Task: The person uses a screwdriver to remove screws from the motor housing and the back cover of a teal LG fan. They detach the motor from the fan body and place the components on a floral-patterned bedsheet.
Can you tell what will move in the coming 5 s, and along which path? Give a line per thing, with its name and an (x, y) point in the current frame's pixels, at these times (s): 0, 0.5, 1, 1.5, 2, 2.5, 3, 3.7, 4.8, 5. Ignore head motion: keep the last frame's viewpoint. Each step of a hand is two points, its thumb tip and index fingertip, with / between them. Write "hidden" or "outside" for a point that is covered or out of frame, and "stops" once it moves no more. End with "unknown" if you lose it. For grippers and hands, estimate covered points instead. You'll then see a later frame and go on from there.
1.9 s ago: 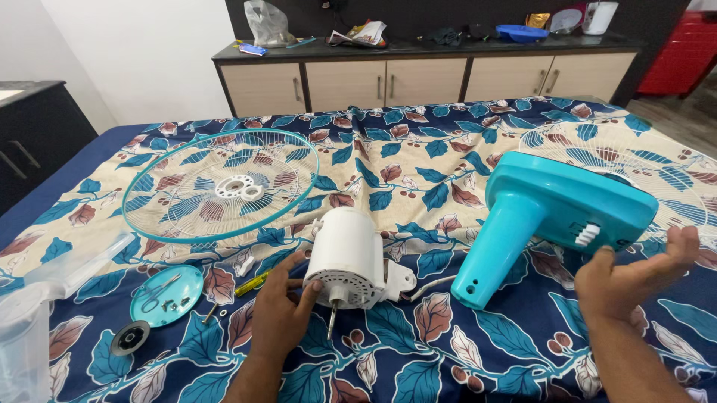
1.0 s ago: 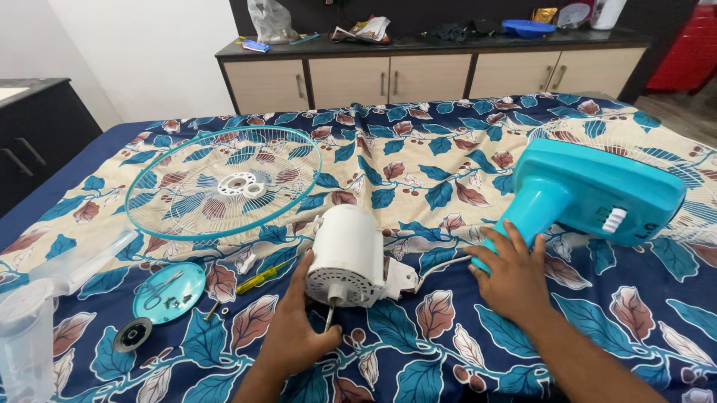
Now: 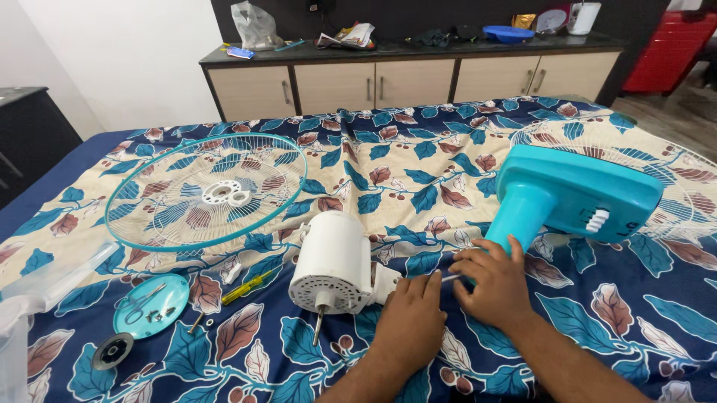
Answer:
white fan motor: (334, 262) (334, 262) (334, 262) (332, 267) (326, 261) (334, 221) (339, 193) (345, 167) stops
grey motor cable: (448, 279) (441, 293) (442, 310) (410, 232) stops
left hand: (441, 318)/(434, 274) (432, 313)/(415, 314) (433, 328)/(415, 319) (321, 309)/(307, 332) (322, 302)/(316, 315) (326, 260)/(317, 269) (326, 231)/(312, 244) (342, 247)/(306, 217) (330, 298)/(301, 262) (325, 320)/(301, 280)
right hand: (459, 281)/(454, 270) (465, 278)/(461, 266) (466, 282)/(461, 272) (425, 300)/(425, 279) (363, 321)/(373, 270) (370, 274)/(382, 228) (367, 246)/(384, 204) (370, 248)/(393, 187) (379, 290)/(383, 256) (373, 343)/(368, 290)

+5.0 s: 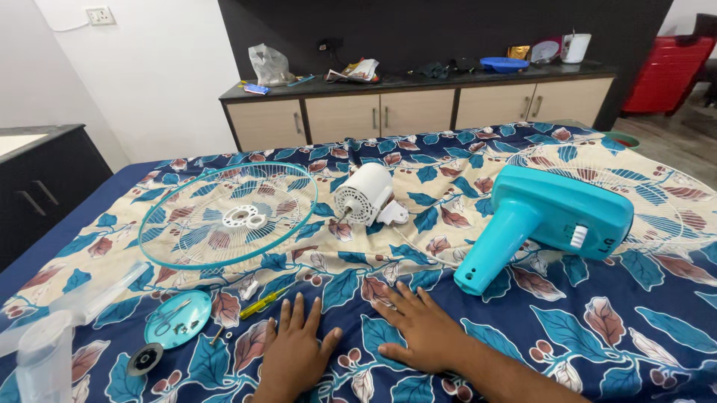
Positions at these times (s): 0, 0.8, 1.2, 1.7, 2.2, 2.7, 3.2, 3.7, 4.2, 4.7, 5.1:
teal fan base with black underside: (544, 217) (544, 217) (544, 217) (467, 207) (456, 203) (415, 225) (444, 262) (424, 248) (413, 249) stops
left hand: (339, 334)/(316, 298) (368, 338)/(342, 303) (417, 317)/(379, 273) (377, 251)/(353, 224) (429, 266)/(422, 237) (416, 282)/(399, 235) (388, 318)/(406, 265) (368, 263)/(357, 236) (374, 327)/(366, 293) (379, 358)/(354, 310) (287, 315)/(282, 296)
right hand: (383, 356)/(378, 307) (427, 304)/(429, 285) (512, 244)/(563, 214) (493, 239)/(514, 216) (453, 238)/(491, 235) (414, 306)/(420, 255) (485, 277)/(487, 232) (455, 249)/(461, 234) (441, 271)/(497, 247) (454, 300)/(498, 259) (452, 287)/(493, 261)

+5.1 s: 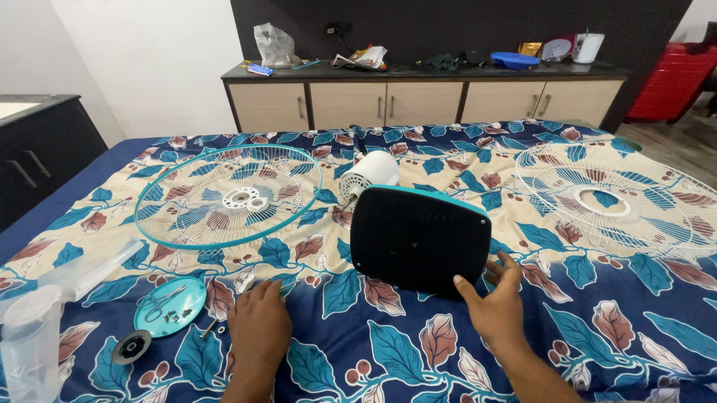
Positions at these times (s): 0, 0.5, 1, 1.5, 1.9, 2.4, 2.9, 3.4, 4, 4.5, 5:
teal fan base with black underside: (420, 241) (419, 238) (426, 238) (431, 238) (431, 238) (431, 238) (440, 241) stops
yellow screwdriver: (286, 285) (281, 301) (362, 270) (351, 274) (370, 291) (386, 301) (385, 306) (382, 314) (386, 313) (396, 313) (389, 294)
left hand: (283, 299)/(279, 280) (275, 299)/(276, 289) (358, 277)/(353, 271) (353, 285)/(345, 274) (364, 296)/(355, 280) (353, 265)/(349, 249) (373, 275)/(368, 253) (374, 272)/(382, 261) (373, 273)/(379, 259) (374, 274)/(380, 266) (373, 276)/(379, 268)
right hand: (455, 279)/(499, 255) (449, 281)/(487, 256) (464, 278)/(489, 263) (407, 309)/(416, 292) (357, 319)/(353, 305) (383, 300)/(374, 300) (384, 307)/(376, 298) (378, 306)/(372, 311) (381, 303)/(374, 309) (390, 290)/(385, 306) (381, 297)/(379, 311)

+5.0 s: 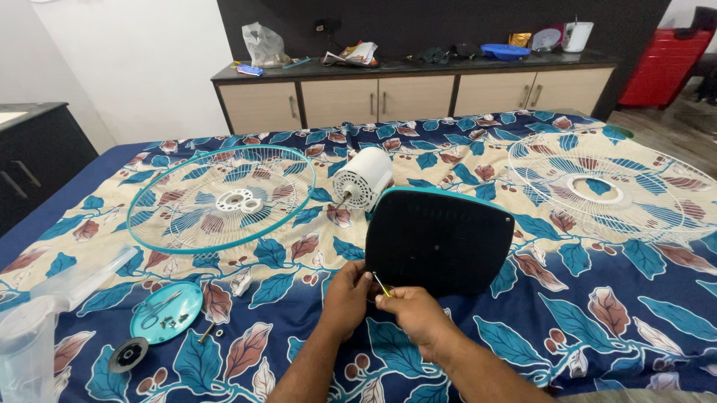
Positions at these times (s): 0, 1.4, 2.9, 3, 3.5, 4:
yellow screwdriver: (384, 291) (391, 287) (397, 308) (396, 310) (378, 318) (374, 315)
left hand: (370, 274)/(376, 266) (374, 289)/(385, 267) (373, 281)/(384, 264) (375, 279)/(385, 265) (377, 277)/(383, 265) (370, 273)/(377, 265)
right hand: (378, 295)/(377, 310) (392, 303)/(400, 309) (388, 293)/(387, 303) (394, 293)/(381, 302) (379, 300)/(373, 305) (377, 316)/(364, 314)

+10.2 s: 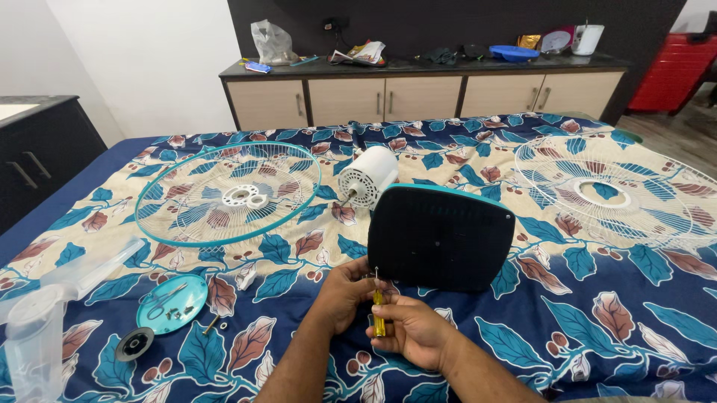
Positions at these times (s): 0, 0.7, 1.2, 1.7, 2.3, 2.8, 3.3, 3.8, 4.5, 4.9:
yellow screwdriver: (379, 308) (375, 307) (375, 305) (379, 305) (378, 303) (376, 305) (370, 307) (442, 286) (506, 254) (505, 256)
left hand: (380, 285)/(385, 261) (376, 283)/(385, 264) (377, 283)/(386, 264) (375, 281)/(386, 262) (375, 281)/(386, 263) (375, 279)/(384, 261) (375, 282)/(385, 263) (376, 276)/(367, 254) (375, 271)/(369, 270) (373, 266)/(367, 270)
right hand: (378, 304)/(372, 304) (374, 298)/(369, 304) (377, 301)/(371, 303) (377, 299)/(374, 304) (377, 298)/(371, 305) (385, 305)/(370, 300) (380, 310)/(370, 303) (435, 289)/(434, 292) (492, 244)/(495, 262) (492, 244)/(491, 264)

